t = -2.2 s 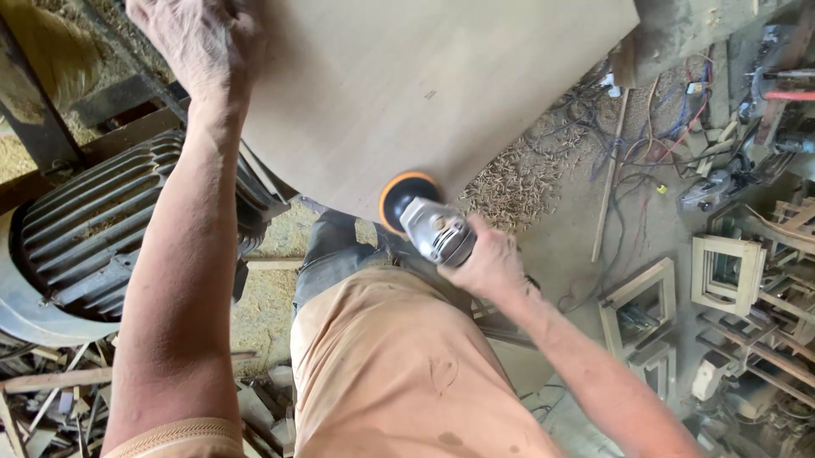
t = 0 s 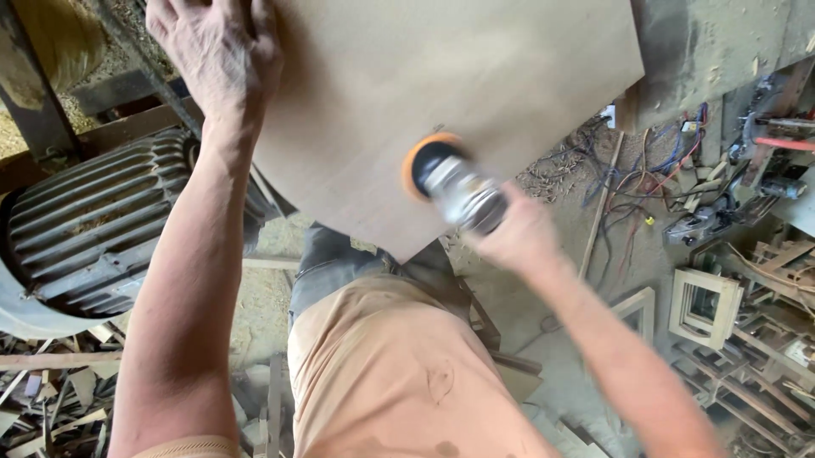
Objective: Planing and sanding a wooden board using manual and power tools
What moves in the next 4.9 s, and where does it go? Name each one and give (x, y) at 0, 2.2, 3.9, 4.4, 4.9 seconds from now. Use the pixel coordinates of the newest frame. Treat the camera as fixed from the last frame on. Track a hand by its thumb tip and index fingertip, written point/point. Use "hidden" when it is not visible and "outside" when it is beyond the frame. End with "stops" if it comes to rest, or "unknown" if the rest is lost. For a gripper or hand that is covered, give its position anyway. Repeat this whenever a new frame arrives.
angle grinder with orange sanding pad: (458, 188) (496, 205) (493, 200) (442, 243) (523, 201)
right hand: (460, 237)/(491, 207) (490, 244)/(514, 231) (486, 237)/(511, 207) (447, 283)/(475, 252) (509, 237)/(537, 232)

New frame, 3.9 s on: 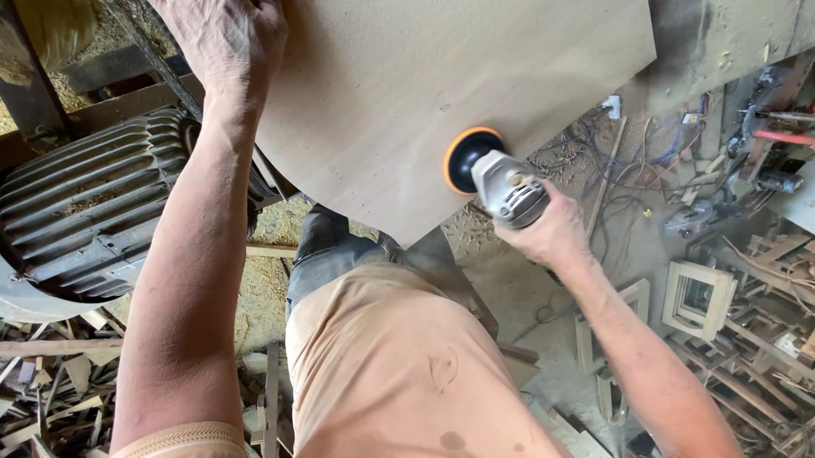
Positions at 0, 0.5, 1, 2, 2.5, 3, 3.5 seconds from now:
angle grinder with orange sanding pad: (500, 182) (447, 226) (530, 184) (688, 61) (471, 178) (540, 77) (457, 92)
right hand: (493, 220)/(519, 190) (452, 267)/(480, 235) (516, 220)/(543, 217) (657, 104)/(664, 89) (470, 228)/(500, 199) (512, 147)/(548, 127) (461, 148)/(483, 125)

